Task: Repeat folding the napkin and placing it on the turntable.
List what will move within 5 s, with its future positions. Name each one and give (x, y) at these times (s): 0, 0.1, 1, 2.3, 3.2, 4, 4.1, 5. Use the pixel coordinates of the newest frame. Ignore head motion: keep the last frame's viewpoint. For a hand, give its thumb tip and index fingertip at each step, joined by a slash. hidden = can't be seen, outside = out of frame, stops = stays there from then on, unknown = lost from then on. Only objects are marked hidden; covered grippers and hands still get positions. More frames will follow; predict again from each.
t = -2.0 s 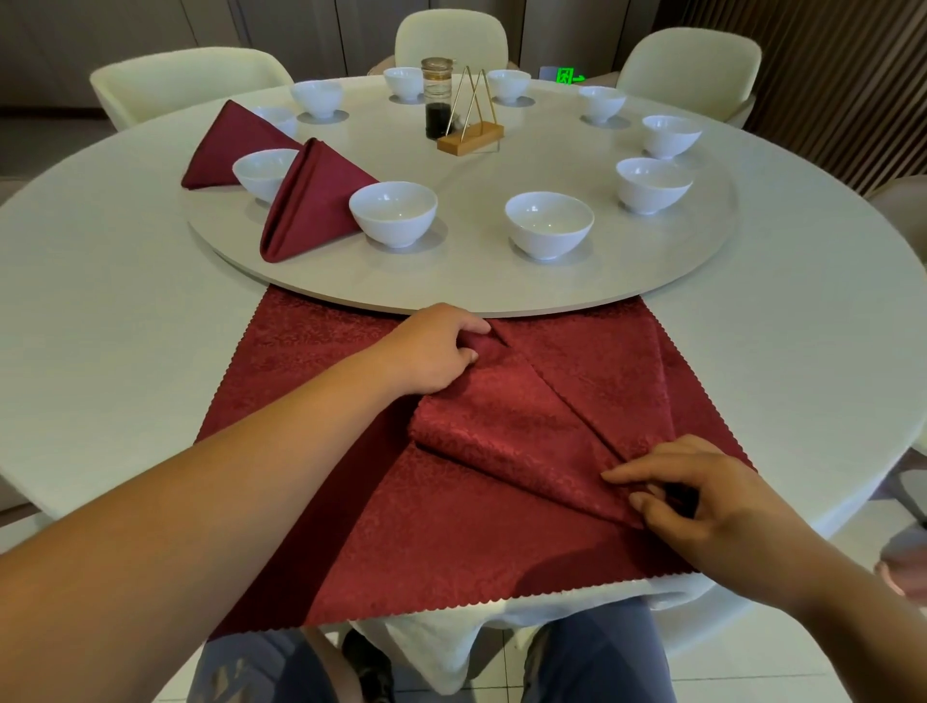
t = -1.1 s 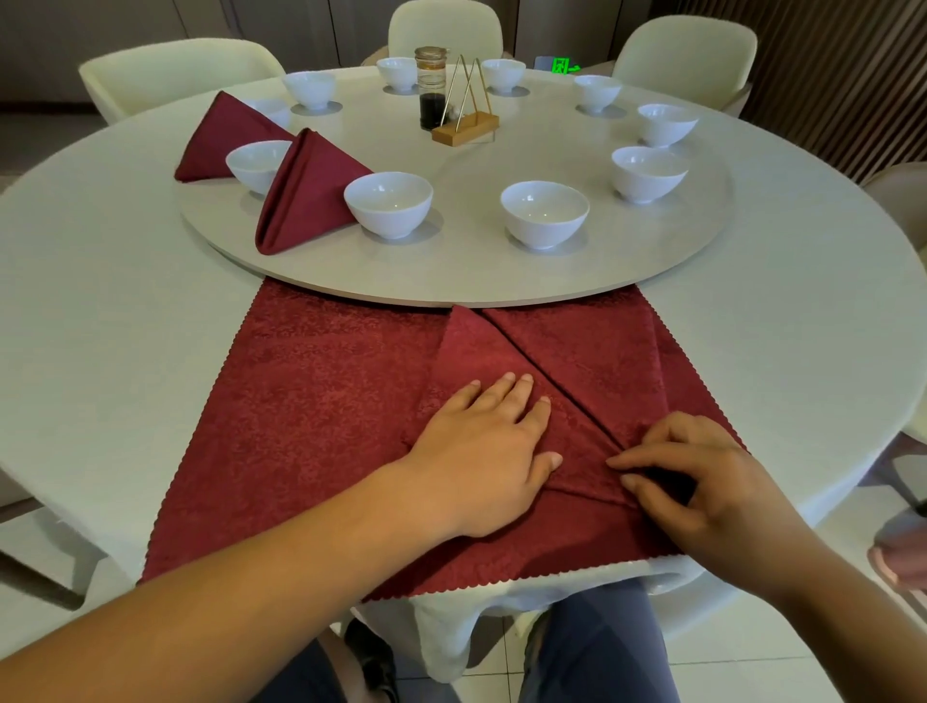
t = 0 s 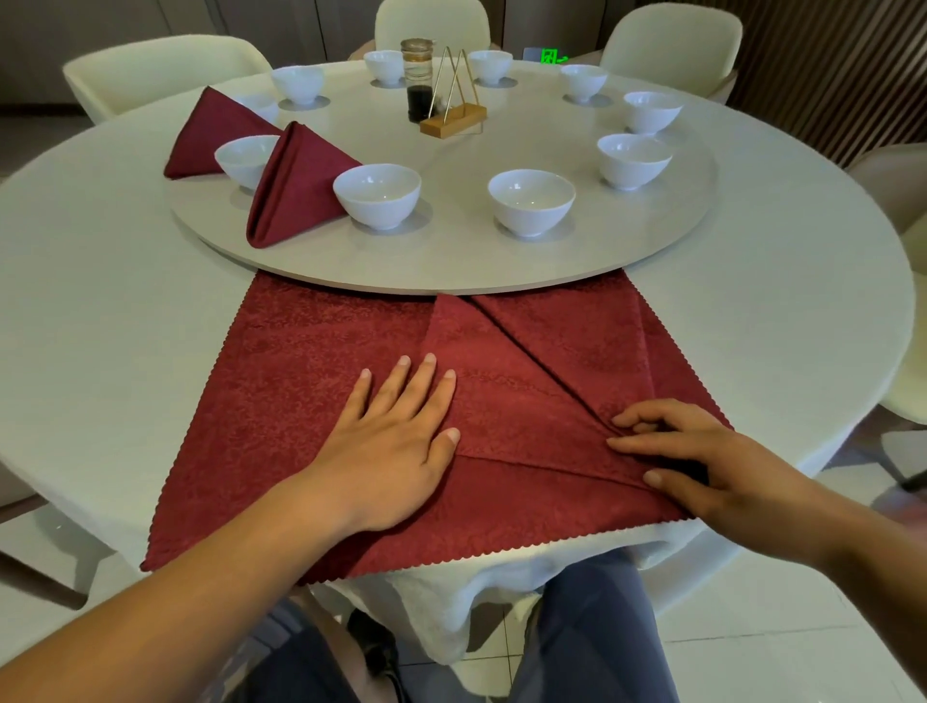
red cloth napkin: (529, 380) (532, 381) (546, 382) (512, 405) (470, 429) (469, 397) (462, 390) (461, 382)
left hand: (452, 427)/(451, 364) (452, 427)/(453, 361) (487, 356)/(476, 329) (500, 436)/(518, 436) (393, 383)/(392, 349) (430, 404)/(439, 394) (438, 461)/(445, 433) (422, 449)/(390, 419)
right hand: (644, 477)/(605, 454) (644, 481)/(606, 452) (621, 492)/(602, 457) (613, 462)/(589, 435) (547, 362)/(533, 348) (512, 375)/(513, 367) (498, 451)/(503, 433) (504, 417)/(525, 403)

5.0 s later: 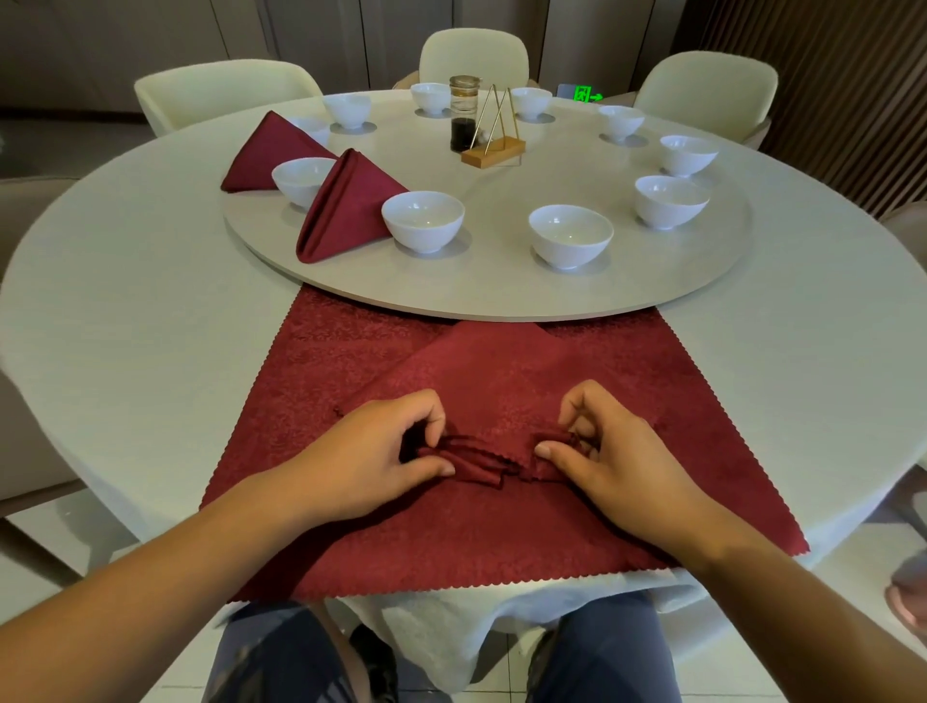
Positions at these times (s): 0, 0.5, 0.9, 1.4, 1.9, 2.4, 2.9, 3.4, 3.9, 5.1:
red cloth napkin: (500, 409) (497, 403) (498, 402) (496, 399) (497, 402) (506, 407) (507, 503) (508, 461) (509, 449) (523, 451)
left hand: (458, 471)/(430, 439) (456, 436)/(469, 423) (436, 442)/(463, 444) (456, 413)/(455, 409) (461, 410)/(465, 418) (485, 432)/(485, 395) (489, 477)/(449, 506) (502, 408)/(468, 410) (496, 390)/(454, 387) (515, 480)/(521, 412)
right hand: (539, 447)/(562, 435) (531, 474)/(534, 434) (536, 424)/(558, 419) (524, 415)/(565, 405) (514, 438)/(524, 421) (529, 432)/(534, 395) (531, 489)/(569, 512) (528, 407)/(540, 378) (517, 396)/(513, 380) (522, 542)/(513, 478)

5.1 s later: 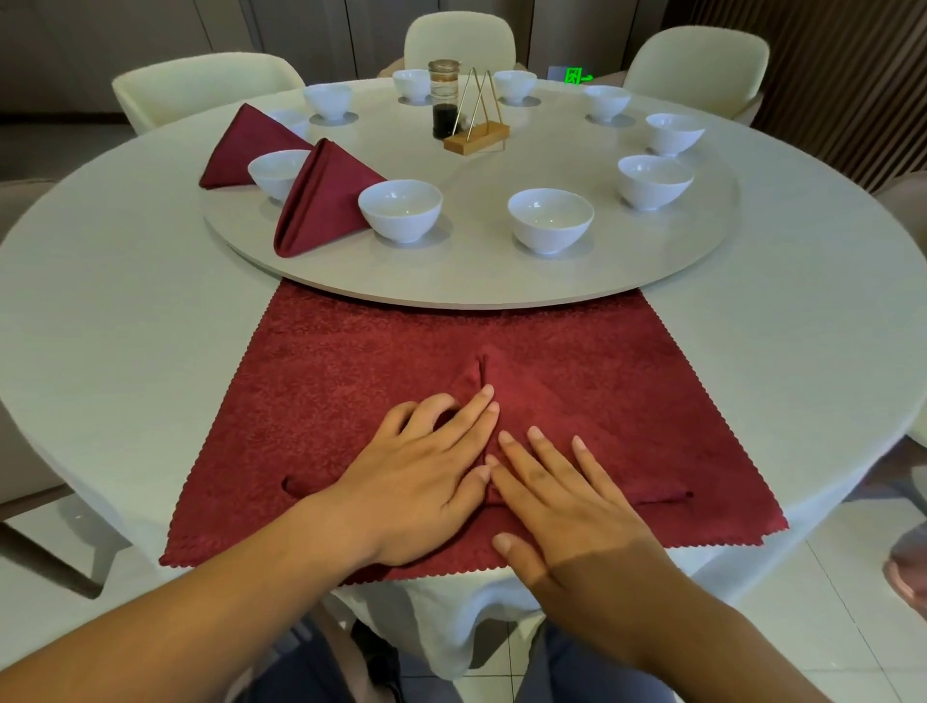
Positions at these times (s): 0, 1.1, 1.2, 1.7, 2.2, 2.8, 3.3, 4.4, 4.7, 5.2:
red cloth napkin: (500, 438) (484, 441) (483, 442) (474, 446) (490, 441) (494, 425) (494, 426) (489, 438) (487, 448) (462, 449)
left hand: (489, 468)/(498, 399) (451, 523)/(465, 469) (458, 531)/(465, 463) (364, 492)/(353, 407) (484, 513)/(493, 483) (514, 520)/(506, 473) (506, 482)/(495, 478) (508, 497)/(493, 479) (468, 474)/(493, 465) (422, 410)/(399, 377)
right hand: (499, 529)/(491, 465) (490, 522)/(476, 485) (489, 524)/(477, 487) (496, 520)/(478, 489) (565, 512)/(563, 489) (555, 482)/(555, 482) (563, 490)/(550, 460) (500, 470)/(525, 457) (490, 521)/(474, 414) (509, 428)/(497, 426)

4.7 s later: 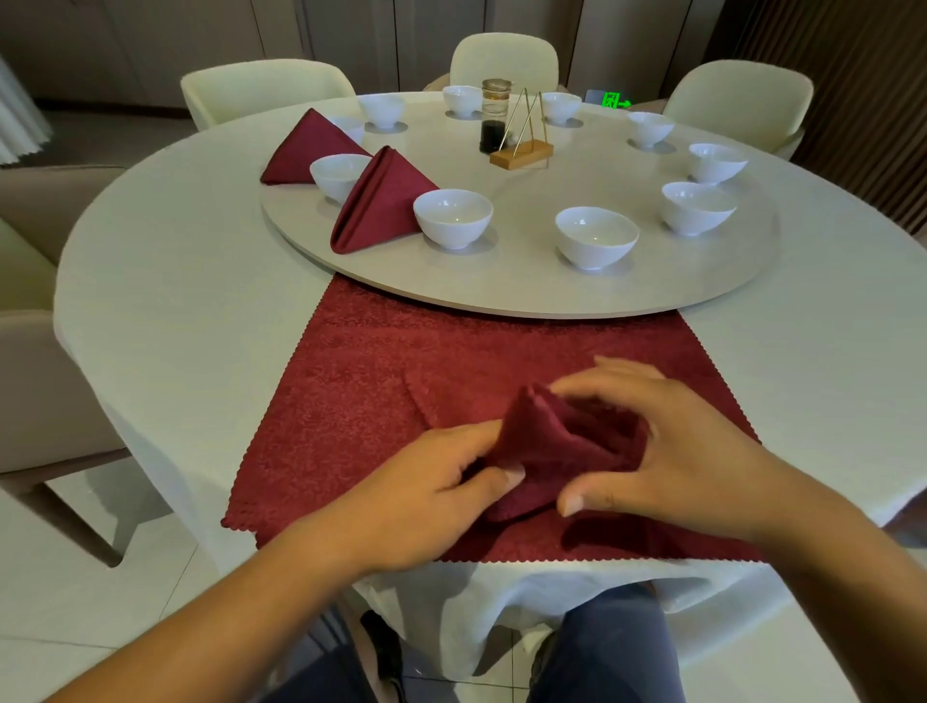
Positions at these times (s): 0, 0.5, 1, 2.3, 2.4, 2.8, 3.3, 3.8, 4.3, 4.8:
red cloth napkin: (543, 442) (506, 446) (505, 445) (508, 447) (507, 453) (493, 449) (497, 452) (484, 414) (528, 432) (523, 425)
left hand: (521, 466)/(543, 461) (472, 406)/(451, 373) (474, 406)/(443, 364) (510, 451)/(459, 374) (490, 431)/(444, 360) (473, 420)/(468, 362) (429, 392)/(429, 338) (414, 399)/(419, 374) (523, 393)/(514, 336) (530, 375)/(514, 342)
right hand: (550, 507)/(534, 409) (553, 429)/(542, 427) (547, 424)/(532, 422) (568, 502)/(576, 427) (570, 503)/(574, 422) (467, 505)/(471, 442) (528, 516)/(504, 478) (511, 443)/(506, 442) (539, 388)/(535, 345) (527, 353)/(522, 352)

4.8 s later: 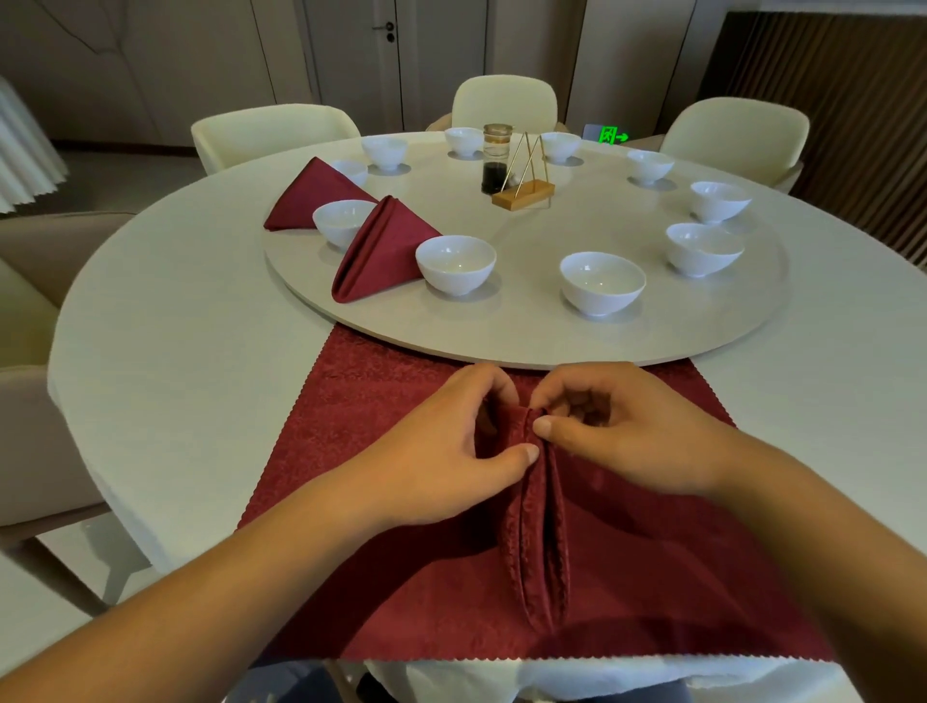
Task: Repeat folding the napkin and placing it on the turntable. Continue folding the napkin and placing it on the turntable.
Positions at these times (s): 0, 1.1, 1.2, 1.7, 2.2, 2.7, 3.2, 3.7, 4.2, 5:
red cloth napkin: (533, 507) (523, 288) (523, 291) (525, 281) (525, 284) (374, 254) stops
left hand: (539, 449)/(522, 413) (529, 246)/(527, 235) (528, 248)/(526, 237) (504, 332)/(506, 302) (516, 378)/(513, 339) (494, 387)/(486, 341) (515, 401)/(533, 347) (504, 396)/(494, 333) (493, 390)/(470, 331) (476, 462)/(469, 414)
right hand: (535, 424)/(530, 424) (536, 232)/(538, 238) (534, 233)/(537, 240) (547, 326)/(541, 336) (535, 368)/(520, 331) (597, 380)/(597, 346) (561, 398)/(549, 367) (590, 382)/(593, 342) (558, 388)/(559, 340) (582, 507)/(580, 483)

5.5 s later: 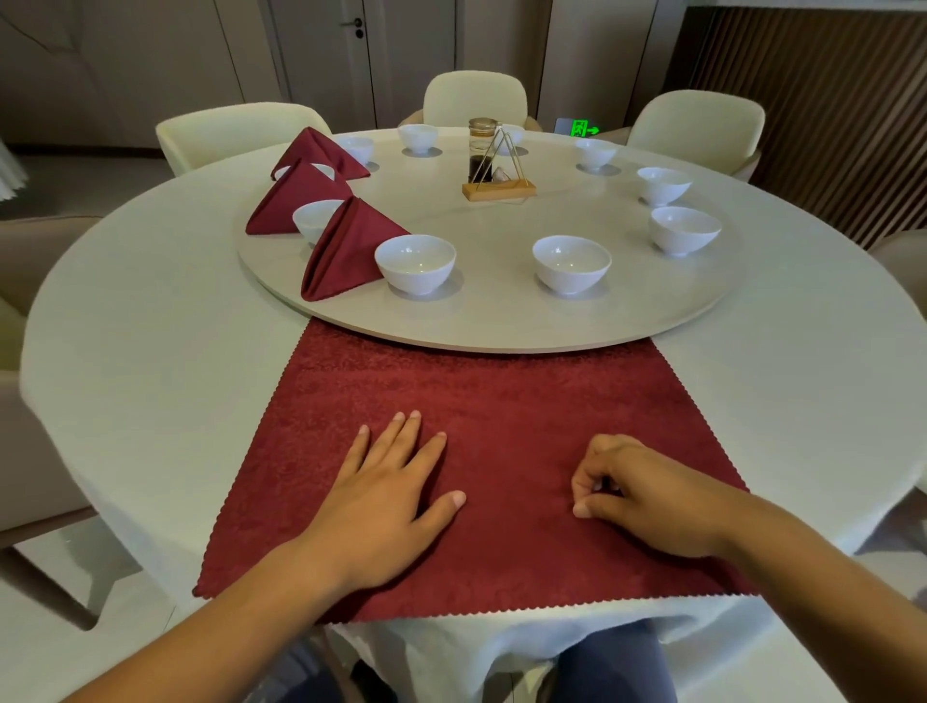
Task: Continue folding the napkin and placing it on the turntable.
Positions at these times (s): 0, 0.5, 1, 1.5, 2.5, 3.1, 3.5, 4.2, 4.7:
left hand: (461, 494)/(444, 421) (457, 498)/(446, 425) (487, 538)/(492, 452) (429, 518)/(422, 522) (461, 505)/(477, 500) (486, 528)/(485, 475) (477, 504)/(464, 520) (489, 527)/(492, 462) (504, 524)/(496, 452)
right hand: (570, 509)/(579, 515) (574, 509)/(580, 518) (510, 501)/(516, 500) (542, 510)/(528, 458) (530, 512)/(543, 487) (530, 494)/(558, 496) (514, 523)/(530, 534) (514, 386)/(530, 396) (494, 454)/(482, 419)

